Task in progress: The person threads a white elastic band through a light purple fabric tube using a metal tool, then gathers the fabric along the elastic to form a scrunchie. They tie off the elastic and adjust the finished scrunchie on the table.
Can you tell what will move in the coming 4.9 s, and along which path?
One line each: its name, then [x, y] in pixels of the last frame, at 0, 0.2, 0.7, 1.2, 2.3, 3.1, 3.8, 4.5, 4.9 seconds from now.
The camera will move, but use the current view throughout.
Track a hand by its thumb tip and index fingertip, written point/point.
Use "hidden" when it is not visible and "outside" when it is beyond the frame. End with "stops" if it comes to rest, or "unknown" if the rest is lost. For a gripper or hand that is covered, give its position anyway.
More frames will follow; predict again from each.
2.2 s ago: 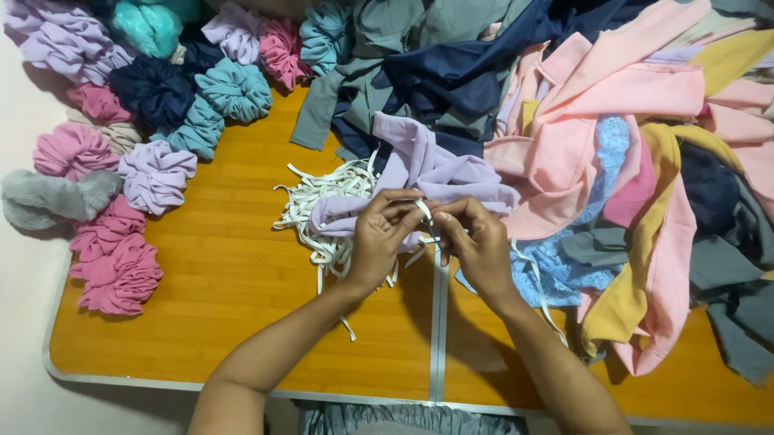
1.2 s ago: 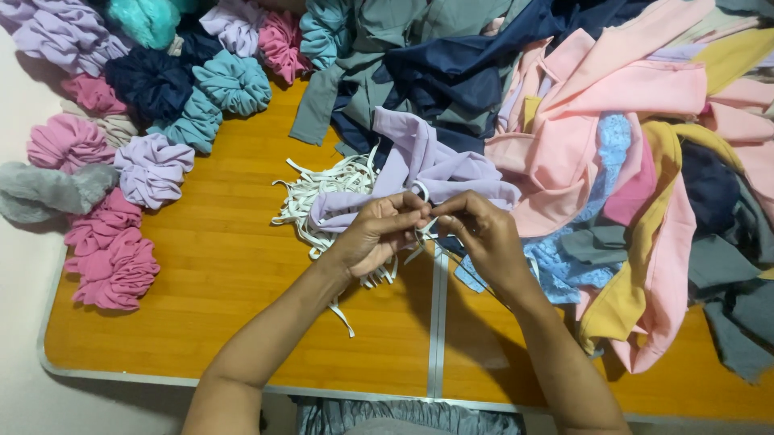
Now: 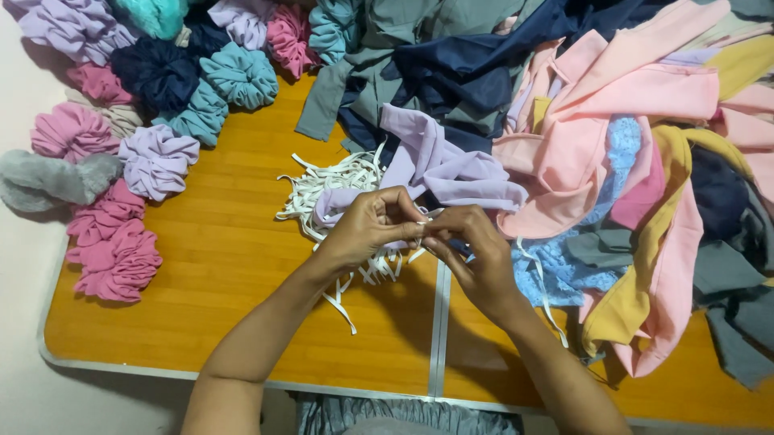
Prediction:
white elastic band: [422, 227] [424, 225] [431, 226] [435, 230] [435, 222] [447, 205] [438, 238] [430, 218] [426, 215]
metal wire threading tool: hidden hidden [442, 242] [451, 252] [450, 244] [464, 231] [456, 235] [445, 239] [447, 238]
left hand: [426, 232]/[424, 220] [427, 230]/[423, 219] [437, 239]/[414, 214] [433, 230]/[415, 224] [430, 214]/[423, 213] [414, 201]/[408, 204] [436, 222]/[433, 222] [437, 224]/[429, 224] [431, 221]/[424, 221]
right hand: [430, 237]/[430, 226] [432, 239]/[431, 230] [443, 228]/[437, 221] [443, 226]/[434, 229] [443, 213]/[434, 213] [496, 196]/[487, 203] [442, 225]/[448, 226] [445, 239]/[442, 226] [449, 239]/[446, 233]

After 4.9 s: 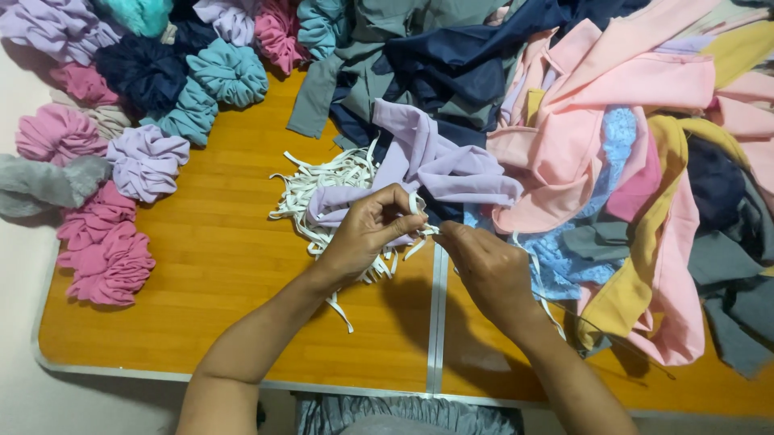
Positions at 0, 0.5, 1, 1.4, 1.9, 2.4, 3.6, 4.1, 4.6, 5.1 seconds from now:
white elastic band: [418, 213] [421, 213] [424, 213] [421, 209] [409, 192] [431, 190] [413, 195] [421, 201] [407, 203] [392, 194]
metal wire threading tool: [440, 236] [440, 231] [455, 246] [456, 244] [461, 238] [485, 217] [462, 259] [462, 262] [451, 249] [421, 219]
left hand: [423, 218]/[417, 218] [425, 216]/[422, 216] [429, 225]/[421, 226] [423, 200]/[415, 206] [405, 184]/[404, 193] [424, 212]/[432, 206] [434, 210]/[444, 219] [442, 220]/[449, 233] [428, 208]/[436, 214] [367, 159]/[381, 166]
right hand: [442, 236]/[438, 231] [445, 234]/[445, 231] [447, 238]/[430, 235] [450, 241]/[436, 243] [487, 266]/[475, 251] [499, 240]/[487, 227] [472, 257]/[438, 267] [472, 258]/[442, 254] [463, 259]/[459, 267] [497, 282]/[484, 276]

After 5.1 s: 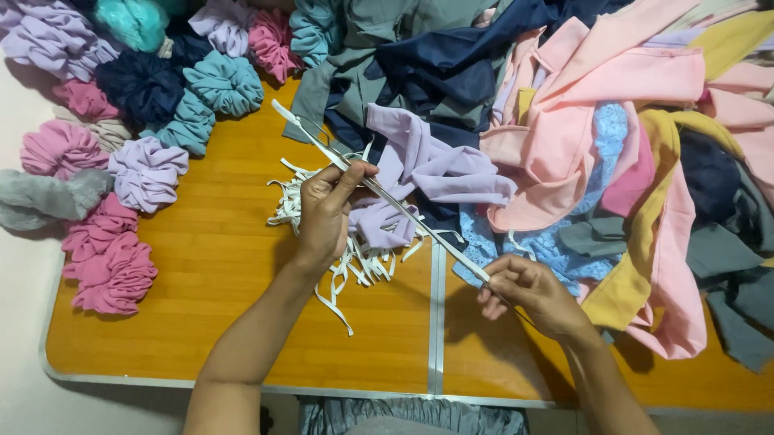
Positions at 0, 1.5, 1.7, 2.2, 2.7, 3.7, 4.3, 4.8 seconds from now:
white elastic band: [385, 196] [547, 243] [531, 243] [574, 247] [589, 274] [575, 284] [540, 279] [523, 269]
metal wire threading tool: [414, 220] [547, 245] [531, 246] [574, 250] [587, 272] [573, 283] [543, 280] [532, 273]
light purple fabric tube: [416, 160] [416, 160] [416, 160] [408, 157] [412, 160] [406, 166] [403, 181] [420, 203]
left hand: [358, 162]/[372, 168] [475, 197]/[481, 174] [477, 203]/[481, 193] [463, 204]/[467, 169] [444, 196]/[447, 191] [436, 215]/[443, 210] [476, 256]/[474, 249] [447, 239]/[451, 188]
right hand: [492, 280]/[479, 274] [629, 323]/[620, 323] [612, 317]/[602, 320] [660, 328]/[647, 330] [694, 340]/[682, 347] [692, 340]/[680, 348] [634, 314]/[625, 320] [602, 300]/[590, 307]

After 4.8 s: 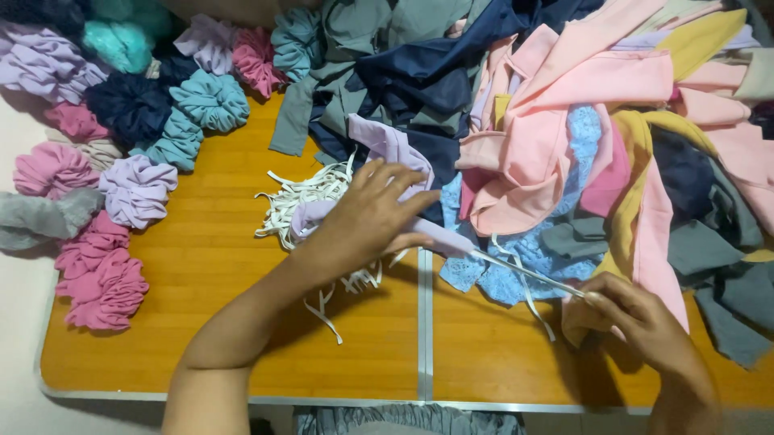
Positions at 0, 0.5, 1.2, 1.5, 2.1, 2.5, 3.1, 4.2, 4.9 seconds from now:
white elastic band: [514, 268] [538, 282] [552, 289] hidden hidden hidden hidden hidden hidden
metal wire threading tool: [522, 272] [538, 281] [552, 290] hidden hidden hidden hidden hidden hidden
light purple fabric tube: [405, 205] [371, 208] [370, 213] [374, 223] [370, 206] [381, 217] [381, 223] [437, 216] [417, 220]
left hand: [434, 240]/[436, 190] [503, 269]/[492, 271] [471, 261]/[451, 259] [519, 270]/[512, 273] [436, 250]/[419, 241] [514, 318]/[507, 260] [460, 241]/[463, 254] [349, 211]/[377, 156] [516, 254]/[514, 245]
right hand: [591, 296]/[581, 304] [582, 298]/[573, 301] [591, 305]/[583, 308] [561, 291]/[548, 278] [567, 286]/[546, 284] [543, 281]/[520, 259] [549, 280]/[527, 269] [656, 290]/[628, 281] [589, 273]/[568, 271]

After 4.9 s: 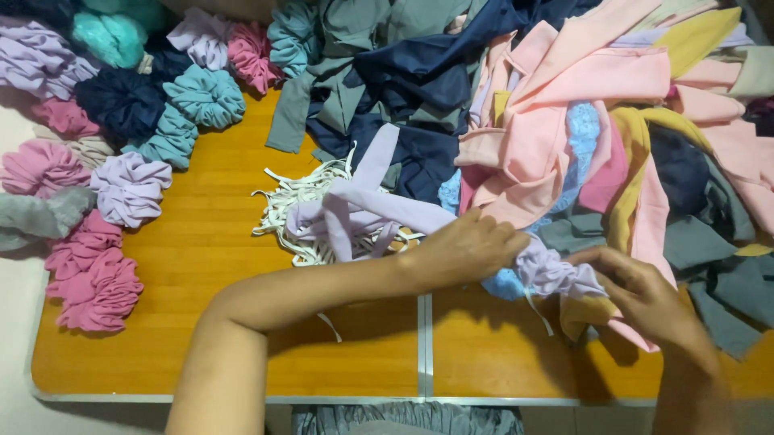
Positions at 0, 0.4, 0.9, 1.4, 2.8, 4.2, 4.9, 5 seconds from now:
light purple fabric tube: [417, 217] [417, 226] [452, 241] [432, 222] [491, 239] [477, 214] [484, 241] [496, 234]
left hand: [517, 251]/[515, 241] [537, 289]/[576, 266] [421, 221]/[412, 180] [532, 244]/[528, 248] [460, 224]/[456, 216] [511, 211]/[505, 213] [466, 234]/[466, 242] [481, 233]/[487, 222]
right hand: [589, 269]/[567, 267] [567, 278]/[552, 244] [595, 291]/[568, 273] [588, 280]/[568, 262] [604, 296]/[589, 279] [568, 266]/[557, 245] [567, 282]/[553, 267] [577, 280]/[564, 265]

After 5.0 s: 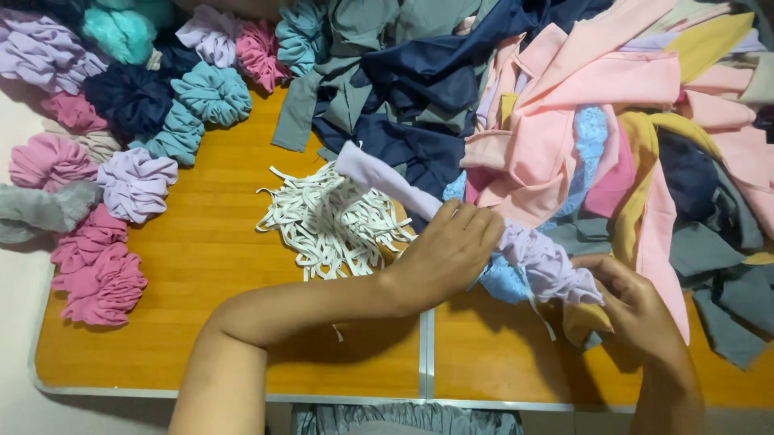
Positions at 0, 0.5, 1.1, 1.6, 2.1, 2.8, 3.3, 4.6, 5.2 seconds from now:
white elastic band: hidden hidden hidden hidden hidden hidden [381, 153] [365, 157] [390, 162]
metal wire threading tool: hidden hidden hidden hidden hidden [373, 132] [371, 135] [360, 140] [386, 146]
light purple fabric tube: [502, 236] [505, 245] [487, 233] [481, 236] [500, 248] [491, 233] [478, 231] [469, 231] [467, 234]
left hand: [487, 234]/[493, 223] [421, 207]/[396, 207] [485, 262]/[528, 207] [450, 228]/[449, 225] [462, 208]/[479, 176] [461, 194]/[448, 170] [379, 158]/[353, 144] [381, 167]/[371, 155] [402, 178]/[369, 128]
right hand: [582, 284]/[569, 268] [597, 293]/[582, 283] [573, 284]/[558, 272] [568, 294]/[556, 275] [572, 287]/[557, 275] [555, 288]/[549, 274] [551, 295]/[545, 275] [541, 284]/[542, 278] [521, 288]/[520, 276]

